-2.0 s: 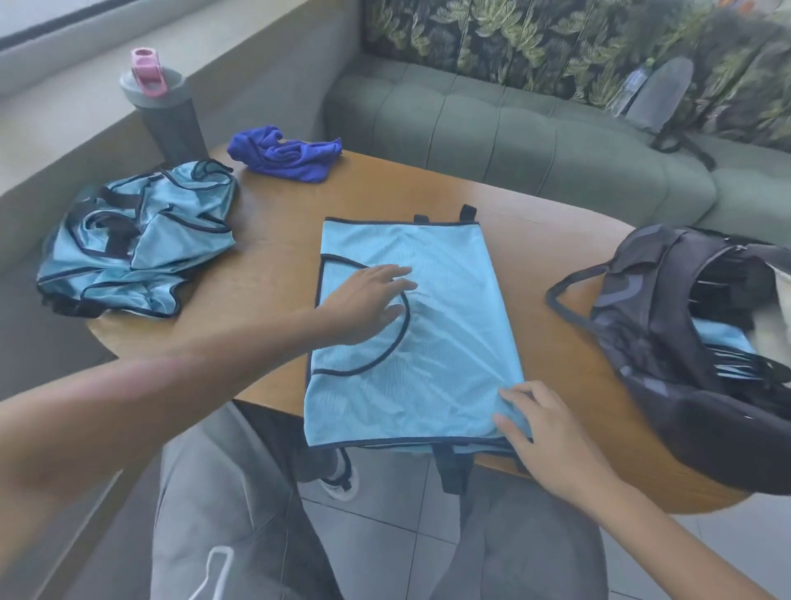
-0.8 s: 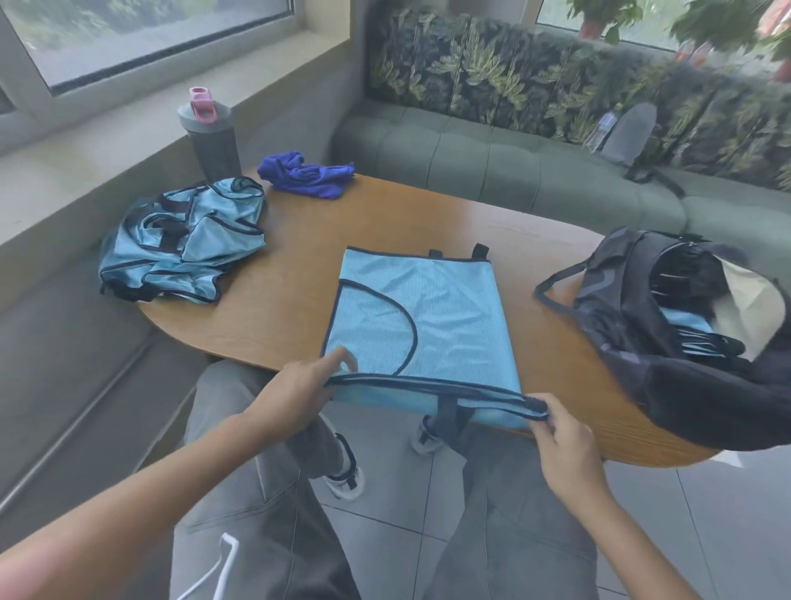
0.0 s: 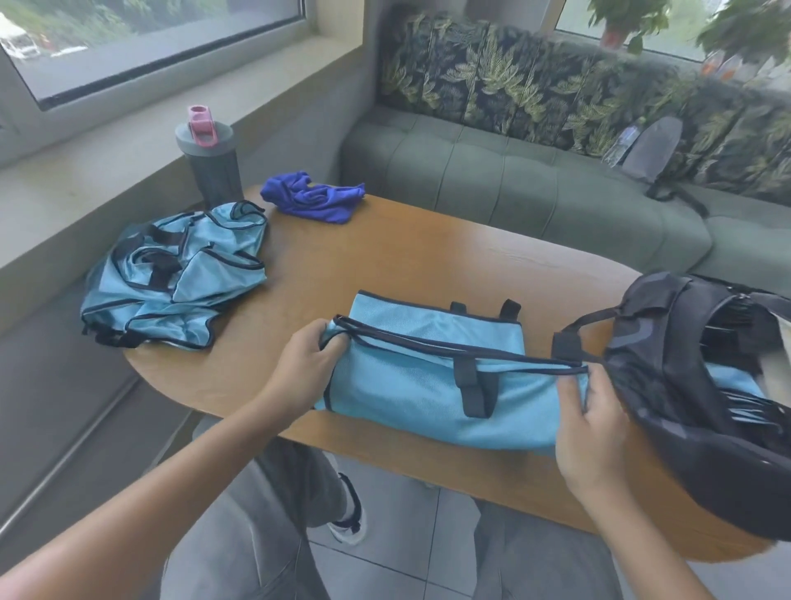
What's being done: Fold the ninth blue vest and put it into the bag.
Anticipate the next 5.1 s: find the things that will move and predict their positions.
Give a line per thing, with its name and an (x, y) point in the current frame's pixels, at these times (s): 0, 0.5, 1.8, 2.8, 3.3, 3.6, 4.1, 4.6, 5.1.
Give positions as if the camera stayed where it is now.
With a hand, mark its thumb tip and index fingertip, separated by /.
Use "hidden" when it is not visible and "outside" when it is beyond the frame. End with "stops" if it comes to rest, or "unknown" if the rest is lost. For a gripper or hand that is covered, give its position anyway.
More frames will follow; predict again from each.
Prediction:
light blue vest with black trim: (442, 381) (431, 360) (443, 367) (444, 365) (446, 361) (442, 376) (432, 413) (426, 402) (425, 417)
left hand: (344, 332)/(338, 348) (356, 284)/(352, 279) (394, 347)/(385, 320) (448, 417)/(464, 410) (388, 392)/(411, 362) (376, 454)/(401, 385) (338, 445)/(380, 432) (372, 410)/(371, 413) (368, 442)/(398, 436)
right hand: (566, 372)/(559, 384) (513, 327)/(521, 327) (485, 364)/(502, 351) (449, 323)/(441, 304) (484, 419)/(484, 376) (475, 465)/(489, 389) (498, 499)/(481, 434) (489, 469)/(458, 429) (510, 505)/(452, 450)

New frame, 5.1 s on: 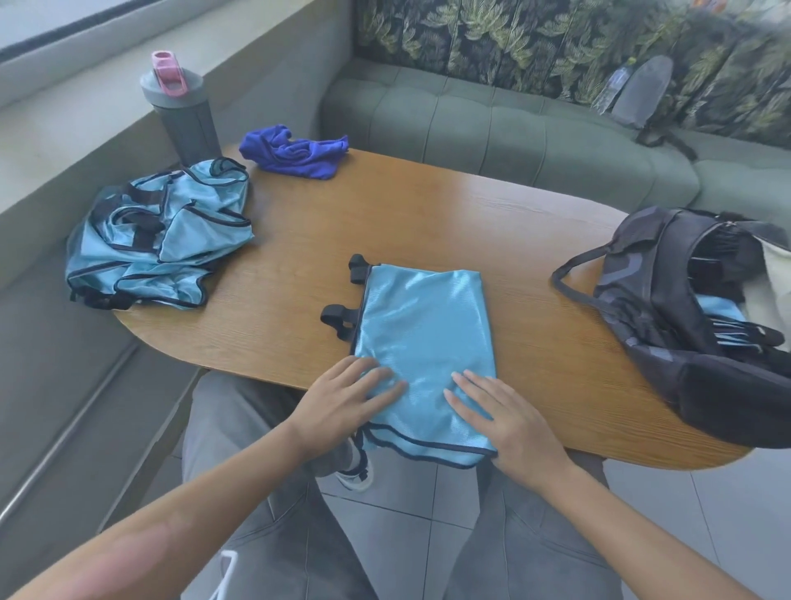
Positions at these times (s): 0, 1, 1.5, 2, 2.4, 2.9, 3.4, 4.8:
light blue vest with black trim: (424, 359) (429, 318) (432, 325) (434, 333) (435, 343) (427, 348) (416, 345) (436, 329)
left hand: (370, 384)/(398, 378) (384, 292)/(368, 301) (376, 300)/(365, 297) (388, 301)/(368, 314) (388, 304)/(365, 330) (400, 318)/(408, 299) (414, 313)/(422, 269) (401, 331)/(396, 341)
right hand: (509, 435)/(452, 389) (487, 297)/(489, 317) (497, 321)/(493, 331) (486, 328)/(496, 332) (494, 347)/(504, 371) (455, 339)/(475, 312) (440, 358)/(453, 332) (467, 347)/(461, 345)

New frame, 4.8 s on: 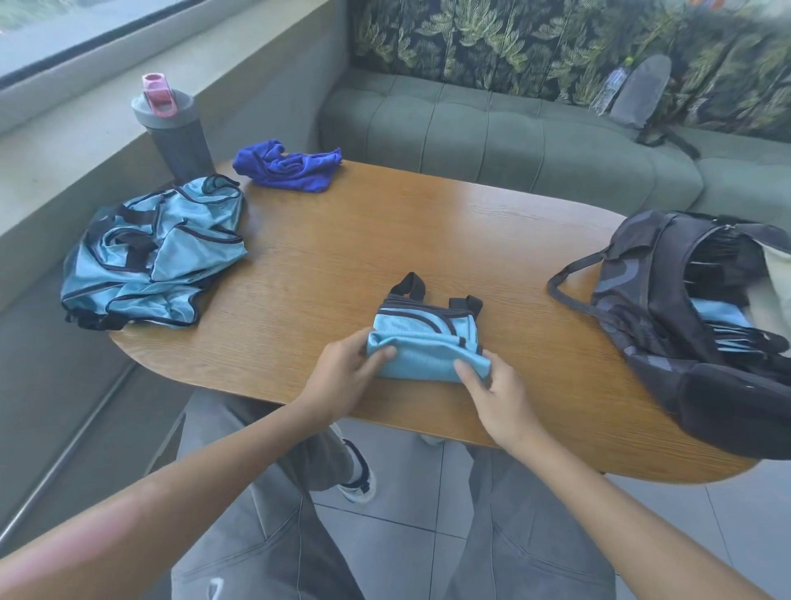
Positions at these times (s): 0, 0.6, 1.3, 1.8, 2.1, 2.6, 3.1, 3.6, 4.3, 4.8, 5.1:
light blue vest with black trim: (426, 343) (430, 340) (441, 348) (437, 357) (435, 357) (429, 355) (484, 328) (493, 325) (537, 360) (688, 325) (685, 311)
left hand: (390, 346)/(386, 356) (393, 299)/(376, 329) (420, 308)/(413, 299) (441, 324)/(449, 296) (442, 331)/(436, 307) (439, 339)/(426, 317) (453, 327)/(465, 335) (501, 361)/(497, 311) (572, 334)/(551, 327) (725, 288)/(732, 280) (717, 273)/(701, 276)
right hand: (457, 361)/(452, 358) (467, 318)/(472, 348) (486, 319)/(493, 335) (462, 328)/(474, 296) (484, 317)/(494, 288) (490, 335)/(480, 350) (573, 304)/(487, 308) (579, 298)/(520, 300) (614, 346)/(578, 358) outside (781, 302)/(752, 291)

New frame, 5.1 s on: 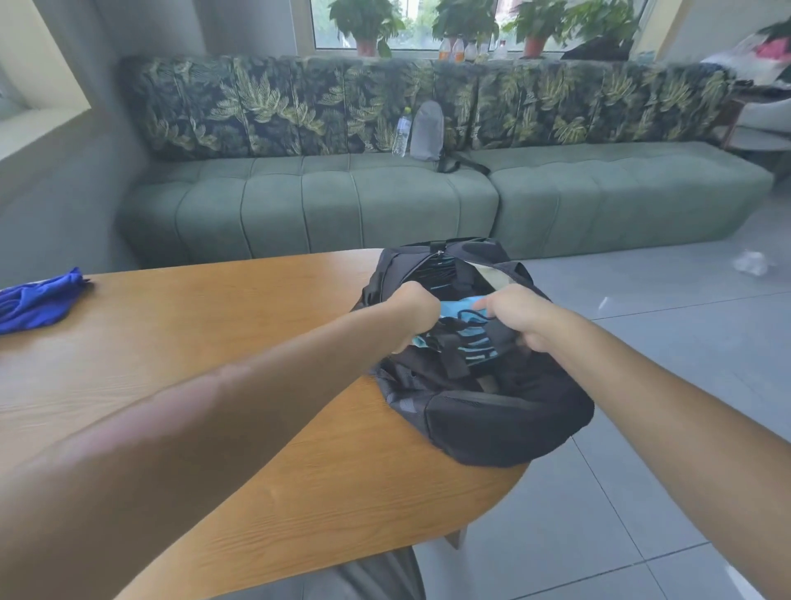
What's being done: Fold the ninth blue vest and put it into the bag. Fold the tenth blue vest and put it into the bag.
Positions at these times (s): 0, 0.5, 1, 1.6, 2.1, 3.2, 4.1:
light blue vest with black trim: (462, 327) (464, 335) (463, 324) (451, 327) (493, 319) stops
left hand: (423, 304)/(424, 306) (423, 326)/(426, 324) (424, 337)/(425, 330) (427, 383)/(413, 392) (344, 414)/(346, 388) outside outside
right hand: (484, 312)/(469, 306) (489, 314)/(475, 315) (443, 331)/(429, 322) (422, 352)/(414, 325) (395, 317)/(390, 297) (56, 448)/(63, 423) outside

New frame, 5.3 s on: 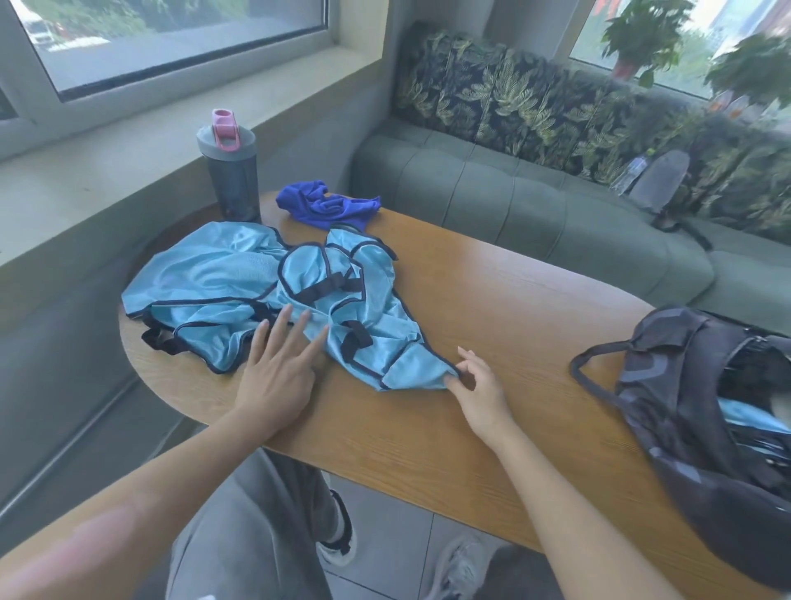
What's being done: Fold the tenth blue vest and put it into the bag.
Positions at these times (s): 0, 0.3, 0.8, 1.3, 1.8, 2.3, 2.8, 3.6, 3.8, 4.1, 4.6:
light blue vest with black trim: (358, 309) (393, 324) (412, 328) (407, 342) (416, 351) (567, 305) (514, 385) (526, 398) (528, 396) (518, 395) (507, 406)
light blue vest with black trim: (204, 291) (204, 291) (204, 291) (197, 284) (220, 309) stops
left hand: (304, 366)/(323, 325) (333, 361)/(383, 335) (399, 367)/(425, 348) (292, 292)/(278, 270) (363, 319)/(343, 323) (334, 159)/(338, 162) (468, 379)/(480, 344) (471, 427)/(460, 438) (456, 427)/(456, 452) (459, 433)/(433, 443) (372, 483)/(401, 466)
right hand: (444, 374)/(449, 382) (489, 356)/(481, 348) (504, 363)/(493, 351) (510, 370)/(491, 358) (509, 353)/(512, 358) (753, 181)/(758, 182) (513, 451)/(517, 444) (547, 511)/(545, 475) (618, 486)/(639, 477) (616, 452)/(624, 447) (606, 454)/(608, 453)

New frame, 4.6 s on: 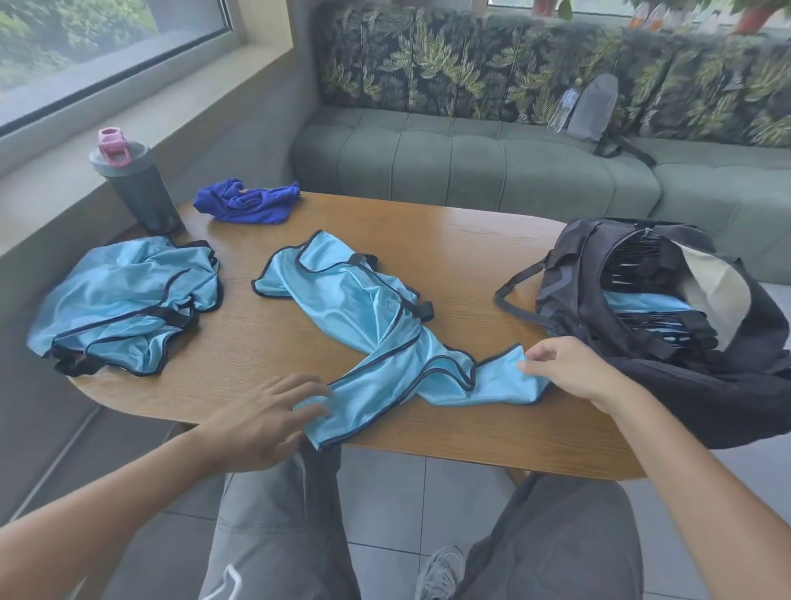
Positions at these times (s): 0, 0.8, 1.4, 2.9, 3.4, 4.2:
light blue vest with black trim: (386, 334) (373, 340) (388, 406) (420, 549) (399, 422) (406, 385)
left hand: (300, 435)/(327, 415) (317, 398)/(301, 405) (212, 264)/(179, 263) (174, 147)/(150, 177) (291, 171)/(267, 171) (338, 255)/(329, 251)
right hand: (516, 364)/(522, 364) (538, 368)/(547, 363) (683, 251)/(686, 254) outside (644, 206)/(610, 181) (492, 269)/(481, 264)

